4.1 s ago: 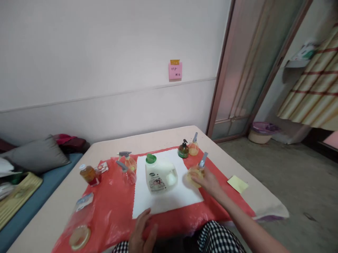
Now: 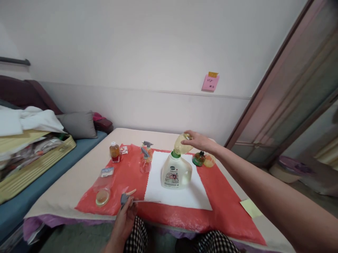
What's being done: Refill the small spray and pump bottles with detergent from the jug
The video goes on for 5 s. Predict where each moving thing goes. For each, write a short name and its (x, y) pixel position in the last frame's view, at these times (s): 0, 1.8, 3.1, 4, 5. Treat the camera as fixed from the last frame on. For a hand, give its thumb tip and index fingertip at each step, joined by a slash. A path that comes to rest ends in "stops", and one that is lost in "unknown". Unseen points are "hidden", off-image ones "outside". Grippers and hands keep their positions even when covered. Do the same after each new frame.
round yellow clear bottle: (183, 144) (200, 185) (189, 205) (165, 229) (145, 179)
grey spray head with orange trigger: (126, 197) hidden (164, 188) (146, 195) (140, 167)
right hand: (182, 141)/(183, 134) (214, 182)/(204, 180) (203, 224)/(203, 196) (185, 225)/(171, 211) (203, 195)/(204, 193)

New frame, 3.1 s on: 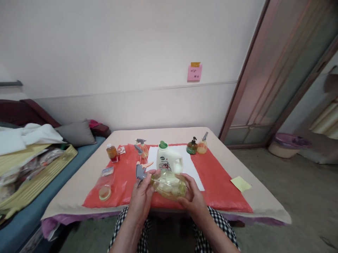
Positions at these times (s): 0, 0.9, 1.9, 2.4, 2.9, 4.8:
round yellow clear bottle: (170, 185) (152, 207) (141, 173) stops
grey spray head with orange trigger: (141, 171) (129, 180) (135, 162) stops
ribbed yellow clear bottle: (202, 148) (202, 148) (202, 148) (202, 154) (203, 163) (170, 223)
grey spray head with yellow trigger: (205, 137) (205, 137) (205, 137) (207, 140) (209, 145) (140, 190)
left hand: (150, 173)/(153, 170) (138, 181)/(144, 183) (144, 167)/(136, 166) unknown
right hand: (176, 195)/(180, 175) (165, 200)/(157, 192) (191, 178)/(193, 177) unknown

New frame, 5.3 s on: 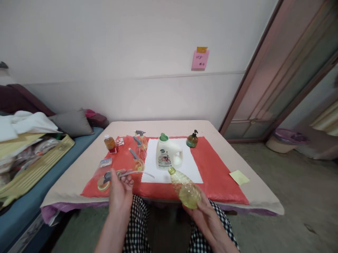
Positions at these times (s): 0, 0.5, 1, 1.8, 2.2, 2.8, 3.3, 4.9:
ribbed yellow clear bottle: (185, 189) (182, 142) (179, 131) (170, 126) (178, 132) (189, 172) (183, 175) (161, 209)
grey spray head with yellow trigger: (111, 176) (122, 186) (123, 185) (121, 185) (122, 186) (126, 173) (134, 173) (133, 185)
left hand: (115, 169)/(125, 171) (129, 184)/(130, 181) (131, 185)/(130, 181) (130, 186)/(130, 182) (131, 186)/(130, 183) (136, 169)/(136, 168) (144, 169)/(148, 168) (146, 185)/(150, 189)
right hand: (199, 199)/(195, 184) (190, 139)/(188, 136) (182, 126)/(184, 126) (168, 122)/(171, 116) (181, 128)/(184, 126) (201, 172)/(197, 170) (197, 174)/(192, 169) (171, 207)/(161, 200)

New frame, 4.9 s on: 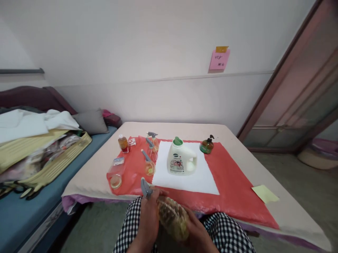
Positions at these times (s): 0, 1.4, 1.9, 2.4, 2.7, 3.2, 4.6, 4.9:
ribbed yellow clear bottle: (173, 217) hidden (164, 148) stops
grey spray head with yellow trigger: (146, 188) hidden (163, 137) stops
dark green bottle: (206, 146) (206, 146) (207, 144) (194, 190) (188, 214) (188, 226) (187, 205) (190, 206)
black pump head with white tube: (211, 138) (211, 138) (215, 136) (190, 174) (168, 188) (155, 196) (157, 178) (163, 175)
right hand: (186, 217)/(174, 207) (214, 155)/(219, 154) (206, 144)/(213, 140) (199, 209)/(199, 176) (208, 204)/(189, 200) outside/(204, 226) (207, 220)/(197, 197) (215, 225)/(195, 194)

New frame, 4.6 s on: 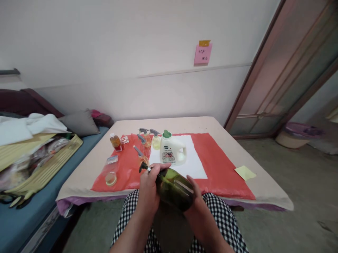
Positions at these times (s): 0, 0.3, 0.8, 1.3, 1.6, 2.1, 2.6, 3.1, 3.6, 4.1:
dark green bottle: (175, 189) (179, 189) (183, 185) (190, 155) (184, 136) (178, 128) (171, 124) (165, 124) (175, 129) (185, 160)
black pump head with white tube: (145, 167) (151, 163) (142, 159) (129, 168) (128, 174) (130, 175) (128, 176) (122, 178) (124, 178) (127, 166)
left hand: (160, 166)/(167, 167) (166, 164)/(170, 166) (154, 157)/(158, 159) (135, 162)/(141, 164) (138, 170)/(139, 170) (141, 171)/(142, 172) (140, 173)/(140, 173) (136, 174)/(136, 175) (138, 173)/(138, 174) (141, 160)/(142, 160)
right hand: (190, 196)/(183, 181) (195, 199)/(181, 178) (191, 203)/(190, 177) (199, 157)/(195, 151) (190, 135)/(188, 132) (181, 124)/(181, 121) (172, 124)/(172, 115) (170, 128)/(162, 116) (179, 129)/(184, 118) (195, 157)/(190, 157)

